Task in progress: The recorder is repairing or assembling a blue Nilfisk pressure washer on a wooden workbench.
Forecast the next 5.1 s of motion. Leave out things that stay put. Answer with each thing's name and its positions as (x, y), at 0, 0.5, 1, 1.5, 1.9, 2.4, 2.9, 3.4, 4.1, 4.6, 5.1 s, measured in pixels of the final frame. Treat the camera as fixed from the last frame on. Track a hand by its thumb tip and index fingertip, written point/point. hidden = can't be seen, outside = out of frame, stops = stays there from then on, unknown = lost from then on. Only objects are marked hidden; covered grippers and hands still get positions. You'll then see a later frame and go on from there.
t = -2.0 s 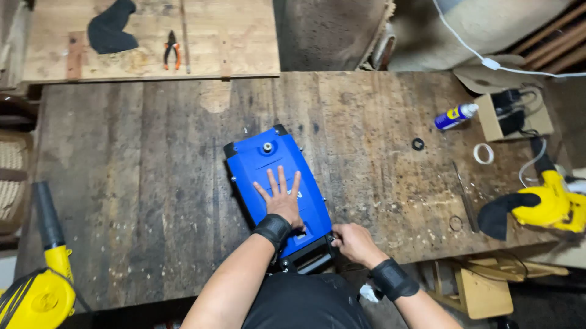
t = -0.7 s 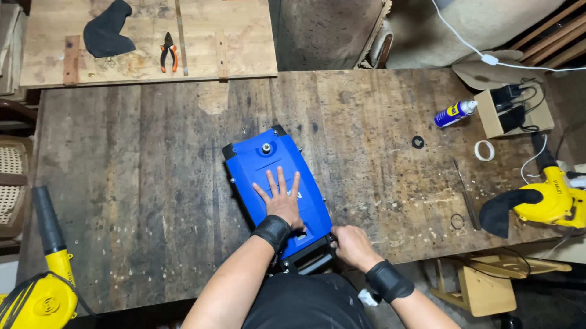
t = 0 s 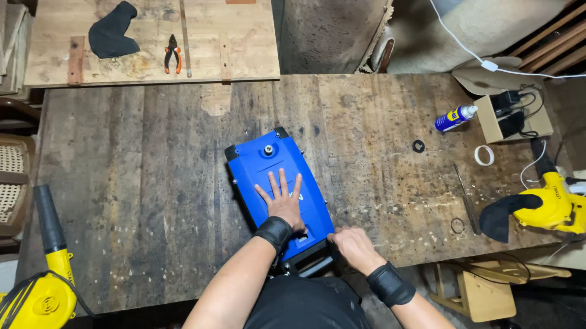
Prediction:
small metal wrench: (331, 240) (340, 237) (338, 237) (335, 238) (335, 240) (339, 236) (339, 239) (339, 239) (342, 230) hidden hidden
right hand: (336, 240)/(332, 238) (337, 241)/(344, 239) (345, 239)/(338, 233) (344, 241)/(336, 236) (344, 243)/(338, 237) (339, 237)/(342, 236) (338, 241)/(340, 237) (340, 240)/(339, 238) (339, 236)/(343, 230) (327, 231)/(326, 226) (332, 243)/(332, 234)

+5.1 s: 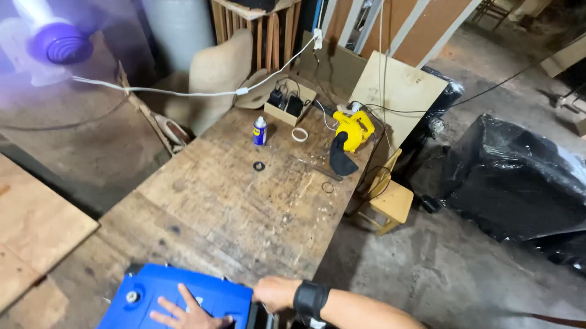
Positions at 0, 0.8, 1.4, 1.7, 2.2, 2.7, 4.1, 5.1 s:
small metal wrench: hidden (245, 299) (251, 292) (256, 313) hidden hidden (211, 287) (211, 289)
left hand: (224, 313)/(176, 286) outside/(171, 306) (217, 325)/(174, 301) (195, 320)/(173, 305) unknown
right hand: (264, 314)/(258, 307) (246, 313)/(241, 298) (247, 309)/(250, 287) (256, 314)/(270, 296) (268, 310)/(268, 305) (240, 305)/(240, 306) (210, 284)/(212, 279) (212, 284)/(210, 284)

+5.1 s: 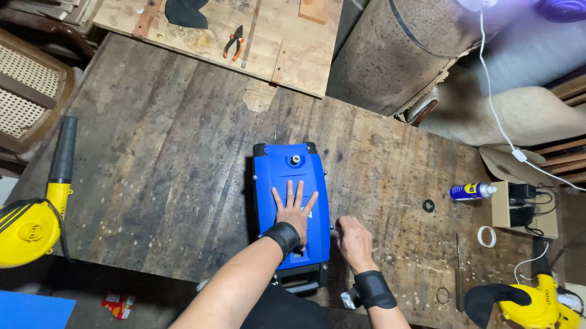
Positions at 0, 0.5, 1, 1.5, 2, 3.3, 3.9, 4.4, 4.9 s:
small metal wrench: (336, 228) (336, 223) (333, 234) (329, 215) (334, 215) (320, 241) (338, 226) (339, 241) (320, 240)
right hand: (340, 227)/(340, 225) (335, 223)/(340, 225) (337, 234)/(330, 221) (328, 219)/(332, 224) (328, 229)/(335, 199) (320, 242)/(323, 236) (337, 221)/(344, 217) (342, 249)/(342, 242) (318, 246)/(321, 241)

